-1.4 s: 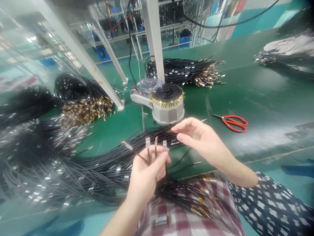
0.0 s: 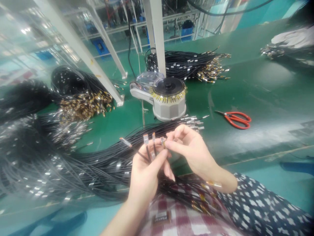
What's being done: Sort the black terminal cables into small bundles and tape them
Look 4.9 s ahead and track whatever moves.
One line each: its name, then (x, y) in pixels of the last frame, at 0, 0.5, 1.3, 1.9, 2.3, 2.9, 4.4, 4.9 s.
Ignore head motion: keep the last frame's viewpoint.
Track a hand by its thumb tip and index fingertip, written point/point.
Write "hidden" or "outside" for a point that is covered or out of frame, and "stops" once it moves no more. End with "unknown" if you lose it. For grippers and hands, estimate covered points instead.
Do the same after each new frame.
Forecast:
left hand: (169, 149)/(164, 143) (168, 149)/(164, 143) (162, 144)/(164, 142) (167, 150)/(159, 152) (165, 148)/(162, 152) (168, 150)/(166, 154) (175, 149)/(171, 153) (168, 144)/(167, 148)
right hand: (166, 143)/(178, 140) (167, 144)/(180, 142) (168, 143)/(179, 141) (168, 144)/(179, 139) (165, 142)/(178, 138) (165, 147)/(176, 139) (169, 139)/(170, 144) (189, 192)/(181, 187)

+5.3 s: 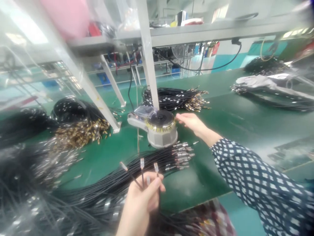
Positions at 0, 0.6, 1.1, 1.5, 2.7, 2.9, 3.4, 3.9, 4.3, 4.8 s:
small bunch of black terminal cables: (145, 184) (145, 184) (144, 184) (144, 185) (146, 191) (146, 191) (145, 192) (146, 189) (149, 190) (146, 187)
piece of amber tape: hidden hidden (180, 109) (179, 113) (159, 177) stops
left hand: (163, 177)/(161, 181) (162, 178)/(161, 181) (162, 178)/(160, 182) (161, 178)/(161, 182) (161, 182)/(156, 173) (162, 183)/(157, 173) (163, 183)/(157, 173) (158, 177)/(158, 176) (164, 181)/(157, 182) (162, 182)/(155, 188)
right hand: (176, 115)/(176, 119) (176, 116)/(177, 117) (179, 116)/(180, 112) (174, 121)/(179, 114) (161, 179)/(165, 181) (161, 178)/(165, 180) (161, 176)/(164, 178) (160, 175)/(163, 181) (160, 176)/(163, 182) (161, 173)/(159, 174)

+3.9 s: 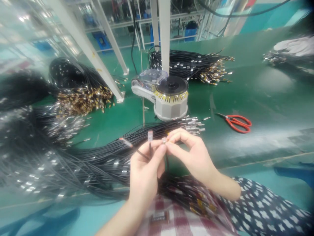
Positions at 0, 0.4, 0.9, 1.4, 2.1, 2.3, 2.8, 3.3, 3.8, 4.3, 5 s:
small bunch of black terminal cables: (152, 155) (155, 156) (153, 153) (152, 154) (154, 154) (154, 153) (152, 151) (152, 151) (152, 152) (152, 151) (146, 157)
piece of amber tape: (165, 144) (165, 145) (165, 145) (165, 147) (166, 147) (166, 146) (163, 142) (164, 144) hidden hidden outside
piece of amber tape: hidden hidden hidden hidden (162, 138) (163, 137) (163, 133) (158, 136) (165, 131) (167, 131) (174, 130)
left hand: (165, 146)/(165, 145) (172, 150)/(163, 150) (170, 150)/(162, 155) (167, 149)/(165, 154) (170, 150)/(168, 158) (170, 149)/(168, 157) (166, 146)/(167, 152) (167, 145)/(167, 155) (170, 149)/(168, 145) (168, 146)/(166, 146) (166, 150)/(160, 147)
right hand: (168, 144)/(171, 150) (168, 145)/(171, 150) (169, 142)/(167, 143) (167, 144)/(171, 151) (166, 147)/(165, 147) (165, 145)/(169, 149) (168, 135)/(165, 139) (162, 139)/(160, 140) (175, 135)/(170, 133) (168, 144)/(166, 144) (174, 142)/(183, 139)

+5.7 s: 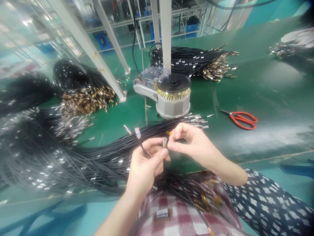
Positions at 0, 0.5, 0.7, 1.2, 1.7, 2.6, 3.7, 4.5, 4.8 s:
left hand: (168, 149)/(164, 142) (168, 149)/(164, 143) (168, 150)/(163, 143) (167, 149)/(163, 143) (169, 150)/(163, 143) (168, 146)/(164, 143) (168, 150)/(163, 152) (170, 151)/(166, 153) (169, 152)/(168, 155)

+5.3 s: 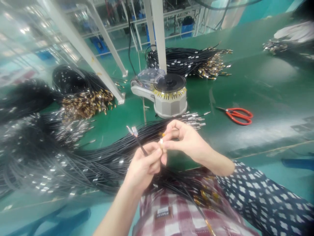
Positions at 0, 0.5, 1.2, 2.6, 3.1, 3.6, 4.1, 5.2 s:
small bunch of black terminal cables: (147, 154) (147, 151) (173, 143) (166, 151) (166, 151) (166, 151) (162, 152) (163, 151)
piece of amber tape: (163, 134) (164, 128) hidden (167, 142) (166, 142) (167, 141) (162, 143) (162, 141)
left hand: (165, 148)/(164, 155) (163, 145)/(162, 151) (179, 143)/(183, 148) (170, 147)/(168, 141) (166, 146)/(166, 141) (169, 143)/(165, 143) (163, 140)/(160, 142) (168, 145)/(163, 148)
right hand: (161, 147)/(170, 135) (163, 137)/(167, 132) (171, 132)/(171, 137) (169, 142)/(171, 131) (169, 141)/(170, 132) (171, 142)/(172, 134) (171, 131)/(169, 132) (165, 137)/(168, 143)

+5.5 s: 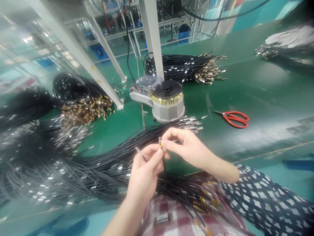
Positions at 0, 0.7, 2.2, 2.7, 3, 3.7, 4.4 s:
small bunch of black terminal cables: (162, 156) (163, 159) (169, 153) (165, 151) (163, 150) (163, 152) (169, 153)
piece of amber tape: hidden hidden (181, 94) (174, 116) (169, 136) (171, 141) (170, 147)
left hand: (165, 148)/(165, 152) (168, 153)/(166, 160) (172, 146)/(174, 150) (168, 143)/(168, 147) (167, 142)/(166, 142) (168, 143)/(166, 149) (171, 149)/(167, 139)
right hand: (161, 143)/(165, 148) (163, 150)/(167, 151) (180, 90)/(182, 95) (176, 111)/(174, 118) (175, 127)/(171, 137) (175, 138)/(169, 141) (171, 147)/(175, 149)

